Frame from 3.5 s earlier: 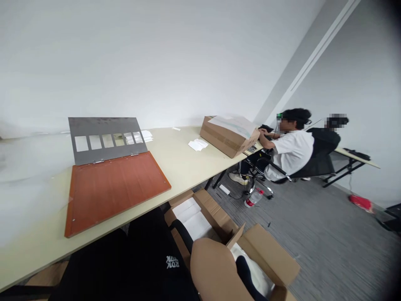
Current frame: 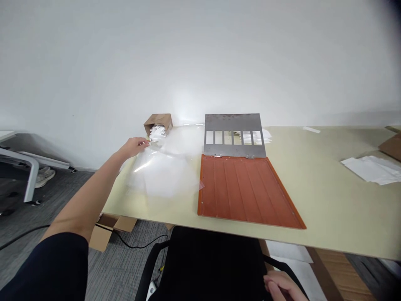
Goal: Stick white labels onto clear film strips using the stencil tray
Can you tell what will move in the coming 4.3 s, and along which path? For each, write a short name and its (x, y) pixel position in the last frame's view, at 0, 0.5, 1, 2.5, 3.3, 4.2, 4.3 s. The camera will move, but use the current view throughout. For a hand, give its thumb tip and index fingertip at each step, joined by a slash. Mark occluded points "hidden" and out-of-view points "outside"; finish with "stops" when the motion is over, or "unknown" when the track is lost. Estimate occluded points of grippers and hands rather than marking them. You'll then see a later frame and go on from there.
frosted film strip: hidden hidden hidden (86, 200) (225, 191) (233, 199) (233, 199)
left hand: (149, 146)/(148, 146) (155, 170)/(155, 159) (156, 192)/(155, 173) (66, 209)/(62, 210) (218, 191)/(229, 185) (241, 222)/(259, 221) (240, 221)/(258, 221)

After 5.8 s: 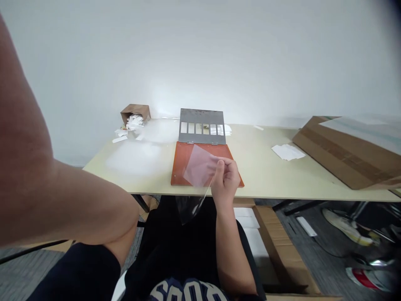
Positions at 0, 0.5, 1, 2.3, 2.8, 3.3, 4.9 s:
frosted film strip: (199, 167) (199, 168) (202, 165) (196, 147) (189, 149) (188, 152) (250, 167)
clear backing sheet: (191, 207) (193, 198) (204, 197) (204, 184) (202, 181) (204, 192) (151, 133)
right hand: (221, 161)/(216, 160) (218, 164)/(213, 163) (217, 162)/(212, 159) (207, 158)/(200, 154) (206, 160)/(199, 158) (205, 161)/(197, 159) (264, 150)/(260, 155)

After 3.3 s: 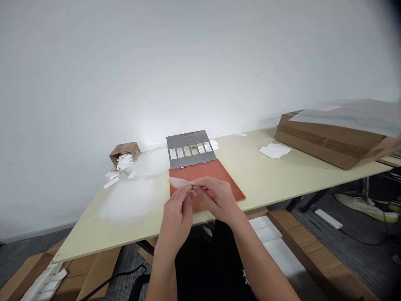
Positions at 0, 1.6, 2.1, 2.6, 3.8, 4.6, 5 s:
frosted film strip: (180, 183) (245, 179) hidden hidden (218, 162) (223, 164) (224, 175)
clear backing sheet: (204, 226) (144, 168) (151, 167) (149, 157) hidden hidden hidden
left hand: (190, 194)/(197, 188) (138, 165)/(137, 167) (159, 173)/(155, 170) (174, 153)/(171, 147) (206, 153)/(206, 158) (204, 163)/(204, 169) (208, 165)/(206, 171)
right hand: (198, 188)/(191, 188) (251, 161)/(251, 166) unknown

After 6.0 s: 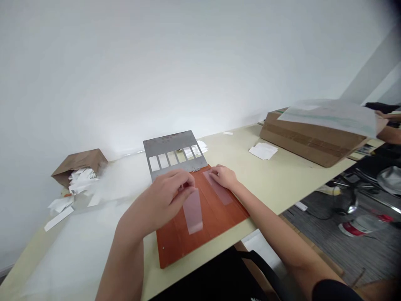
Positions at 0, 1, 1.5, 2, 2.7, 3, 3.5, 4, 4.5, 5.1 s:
frosted film strip: (219, 188) (213, 180) stops
frosted film strip: (193, 211) (190, 185) (209, 196) (206, 194) (204, 189) (211, 205) stops
clear film sheet with frosted strips: hidden hidden hidden hidden hidden hidden (99, 246) (108, 244) (118, 260) outside
left hand: (191, 186)/(189, 193) (187, 170)/(187, 176) (186, 172)/(184, 161) (164, 171)/(162, 157) (117, 255)/(113, 248) (114, 259)/(103, 251) (114, 262)/(105, 254) (99, 277)/(87, 264) outside/(90, 288) (146, 293)/(149, 269)
right hand: (212, 173)/(211, 174) (196, 190)/(197, 193) (207, 187)/(210, 189) (208, 187)/(208, 189) (205, 190)/(206, 186) unknown

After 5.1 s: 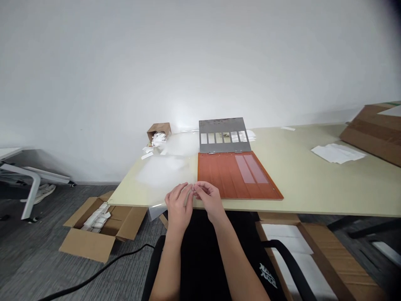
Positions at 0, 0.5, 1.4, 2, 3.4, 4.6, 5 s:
clear film sheet with frosted strips: (169, 201) (174, 205) (186, 185) (188, 184) (197, 190) (196, 187) (198, 184)
left hand: (190, 193)/(193, 186) (191, 194)/(193, 187) (192, 191)/(191, 191) (196, 192)/(197, 193) (186, 187)/(188, 187) (199, 197)/(198, 185) (195, 195)/(193, 182)
right hand: (194, 185)/(194, 187) (192, 188)/(191, 187) (192, 196)/(191, 191) (199, 192)/(198, 195) (207, 182)/(206, 187) stops

